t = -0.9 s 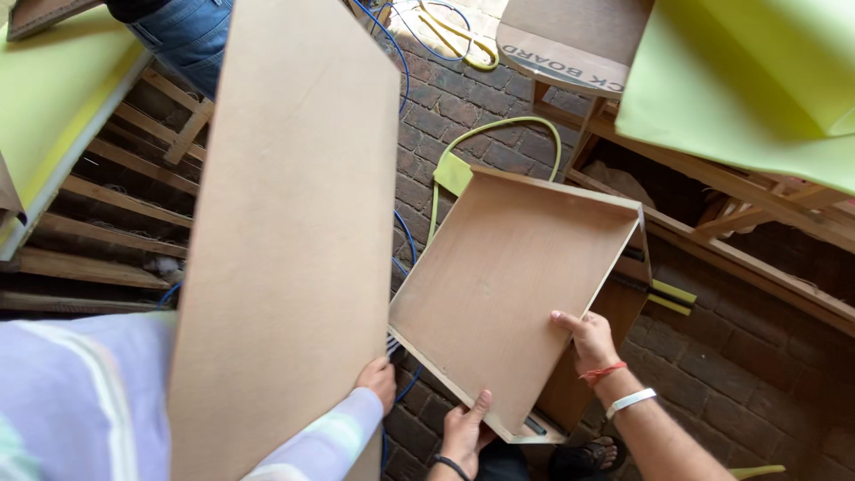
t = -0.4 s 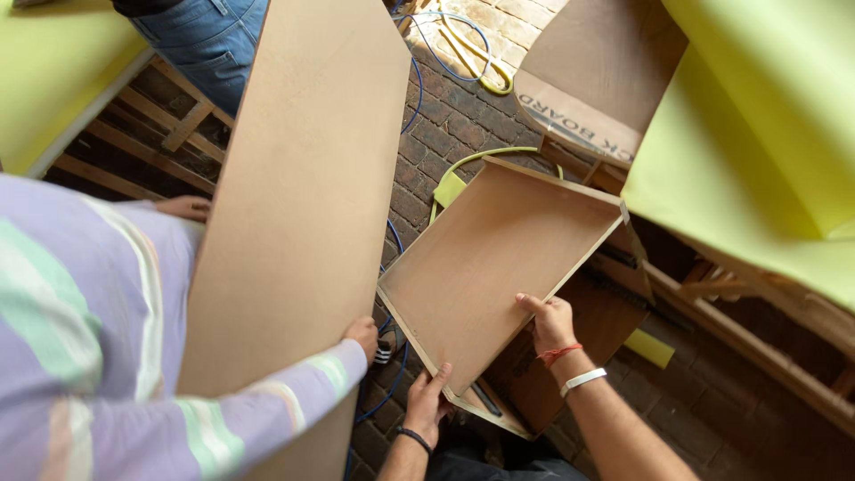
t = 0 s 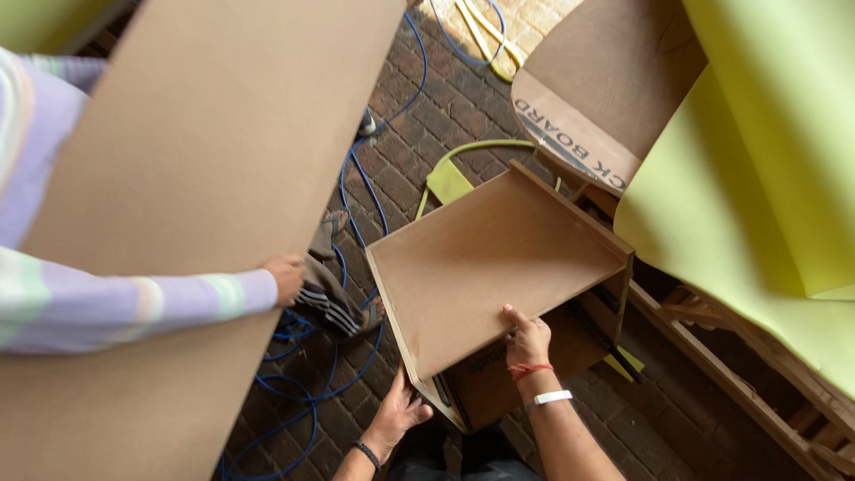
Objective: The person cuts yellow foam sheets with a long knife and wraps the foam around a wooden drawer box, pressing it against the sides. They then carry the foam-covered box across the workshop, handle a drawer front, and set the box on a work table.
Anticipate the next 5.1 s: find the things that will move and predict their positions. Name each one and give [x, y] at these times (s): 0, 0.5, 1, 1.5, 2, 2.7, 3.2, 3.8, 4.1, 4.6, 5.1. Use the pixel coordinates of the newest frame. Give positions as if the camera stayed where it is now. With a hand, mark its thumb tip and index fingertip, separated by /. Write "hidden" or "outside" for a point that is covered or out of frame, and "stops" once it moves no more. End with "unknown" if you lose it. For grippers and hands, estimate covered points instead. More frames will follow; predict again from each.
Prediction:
open plywood drawer box: [508, 297] [495, 353] [381, 322] outside outside outside outside outside outside outside outside
left hand: [434, 401]/[417, 355] [333, 351]/[314, 330] [283, 350]/[242, 310] outside outside outside outside outside outside outside outside
right hand: [506, 298]/[513, 301] [486, 338]/[491, 337] [394, 266]/[398, 270] outside outside outside outside outside outside outside outside

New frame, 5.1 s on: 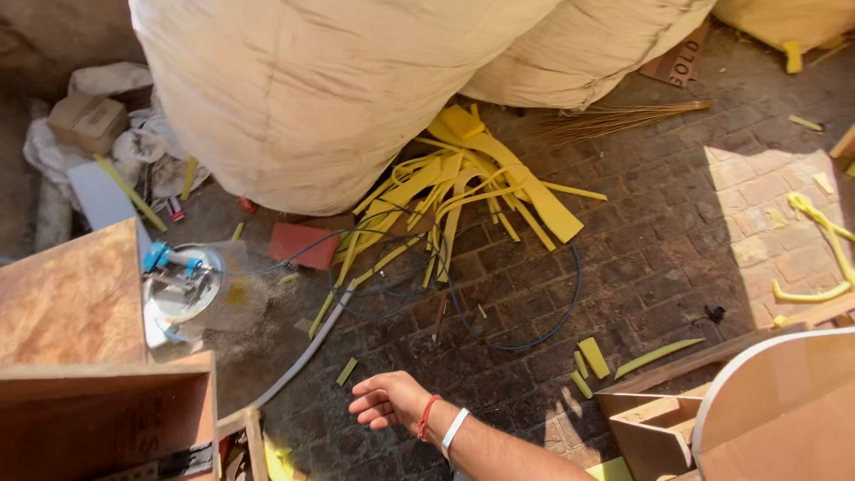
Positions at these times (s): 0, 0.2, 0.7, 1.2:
left hand: [146, 386]/[118, 338] [222, 363]/[199, 323] [422, 406]/[428, 372] outside
right hand: [368, 381]/[358, 392] [405, 386]/[393, 394] [557, 439]/[539, 427] outside

